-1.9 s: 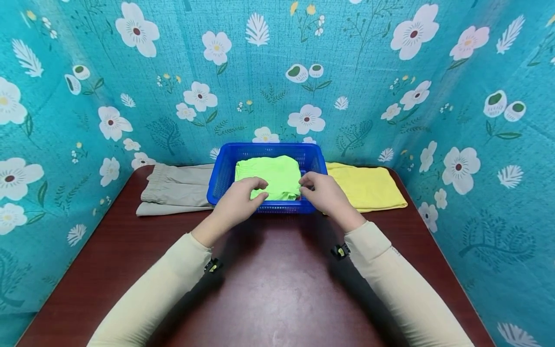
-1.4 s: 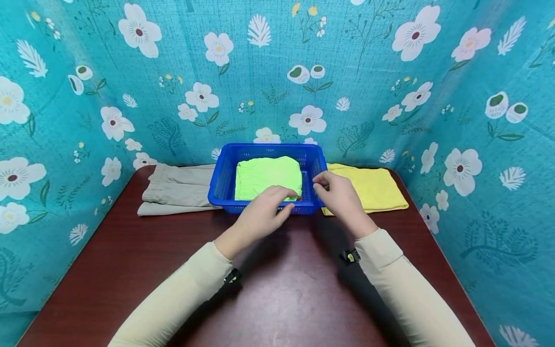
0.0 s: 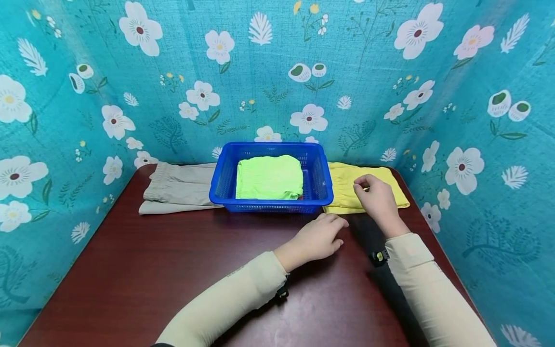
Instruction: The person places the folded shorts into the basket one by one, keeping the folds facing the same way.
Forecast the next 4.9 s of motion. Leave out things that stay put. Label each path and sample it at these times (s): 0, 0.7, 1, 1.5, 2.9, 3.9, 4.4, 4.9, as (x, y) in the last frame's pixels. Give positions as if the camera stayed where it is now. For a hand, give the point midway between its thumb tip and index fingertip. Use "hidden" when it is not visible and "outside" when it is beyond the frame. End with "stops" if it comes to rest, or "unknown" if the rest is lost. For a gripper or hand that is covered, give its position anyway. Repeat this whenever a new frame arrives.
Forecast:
folded yellow shorts: (361, 187) (361, 187) (361, 187) (361, 187) (362, 196) (362, 199) (363, 202) (364, 205)
left hand: (350, 234) (358, 222) (362, 217) (358, 216) (356, 223) (359, 226) (363, 229) (367, 234)
right hand: (360, 184) (380, 184) (385, 185) (383, 190) (387, 202) (387, 204) (390, 206) (392, 208)

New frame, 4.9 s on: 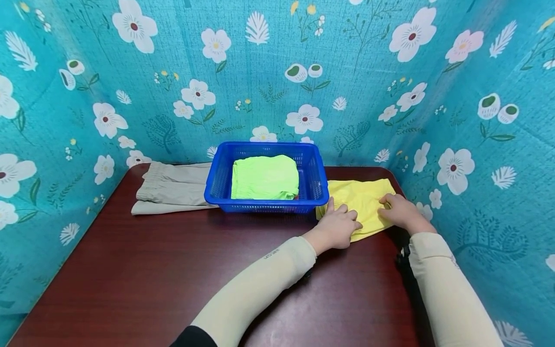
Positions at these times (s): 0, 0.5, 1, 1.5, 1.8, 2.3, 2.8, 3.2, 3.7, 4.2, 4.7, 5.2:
folded yellow shorts: (359, 204) (358, 210) (359, 216) (359, 221) (359, 222) (357, 227) (353, 232) (349, 236) (343, 241) (339, 244) (335, 246) (329, 247)
left hand: (362, 233) (366, 244) (369, 252) (375, 263) (376, 266) (376, 273) (371, 277) (364, 281) (353, 279) (343, 279) (335, 278) (328, 281)
right hand: (386, 207) (387, 211) (388, 216) (390, 219) (389, 220) (387, 225) (383, 229) (381, 233) (377, 240) (374, 245) (369, 249) (362, 251)

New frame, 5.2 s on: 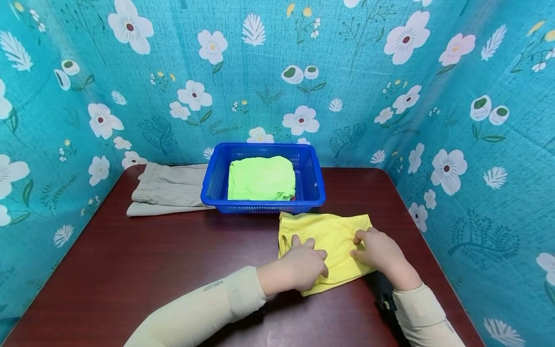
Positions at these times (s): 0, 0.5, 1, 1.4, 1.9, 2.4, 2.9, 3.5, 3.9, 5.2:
folded yellow shorts: (325, 248) (317, 249) (308, 250) (301, 250) (290, 250) (281, 249) (274, 249) (267, 248) (268, 247) (269, 242)
left hand: (324, 282) (312, 280) (298, 280) (290, 279) (277, 278) (263, 275) (254, 272) (246, 267) (247, 264) (246, 255)
right hand: (358, 251) (351, 253) (343, 256) (337, 257) (327, 259) (316, 259) (307, 258) (299, 256) (299, 253) (298, 249)

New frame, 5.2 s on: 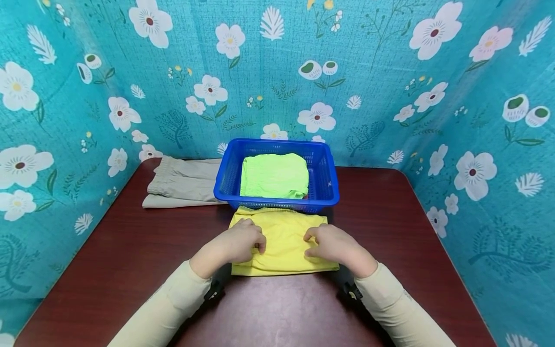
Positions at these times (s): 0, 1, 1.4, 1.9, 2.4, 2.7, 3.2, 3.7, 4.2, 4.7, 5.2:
left hand: (257, 253) (258, 227) (251, 222) (243, 221) (247, 221) (249, 225) (250, 227) (253, 221) (254, 218) (257, 224) (256, 225)
right hand: (310, 249) (318, 241) (321, 236) (325, 232) (328, 232) (330, 231) (328, 239) (326, 237) (322, 233) stops

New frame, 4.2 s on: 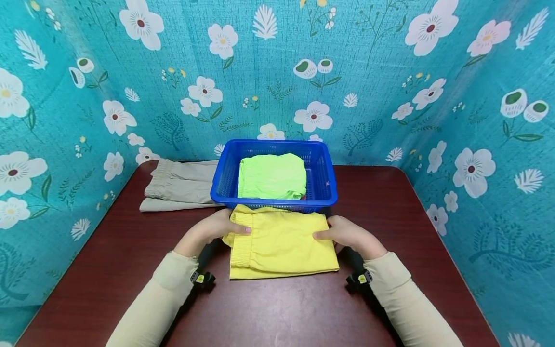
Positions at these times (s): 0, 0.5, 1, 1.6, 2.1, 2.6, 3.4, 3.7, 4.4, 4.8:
left hand: (252, 220) (254, 226) (254, 227) (249, 230) (247, 229) (247, 224) (244, 219) (244, 217) (239, 218) (240, 214)
right hand: (320, 234) (319, 232) (319, 234) (321, 233) (320, 230) (320, 225) (321, 219) stops

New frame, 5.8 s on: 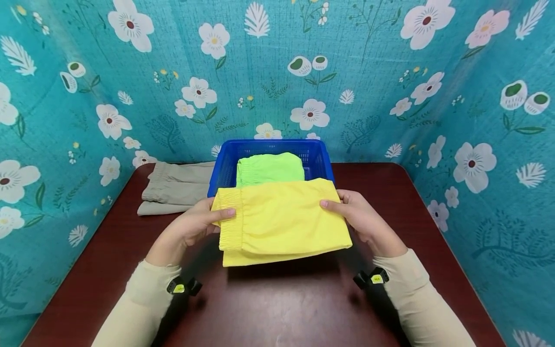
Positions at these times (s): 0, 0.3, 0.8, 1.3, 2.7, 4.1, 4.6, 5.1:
folded yellow shorts: (282, 221) (280, 213) (273, 204) (273, 203) (273, 181) (266, 172) (263, 168) (267, 168)
left hand: (242, 208) (240, 199) (234, 191) (235, 191) (235, 167) (228, 160) (221, 156) (226, 154)
right hand: (325, 201) (323, 195) (318, 188) (319, 184) (320, 168) (312, 160) (311, 161) (315, 160)

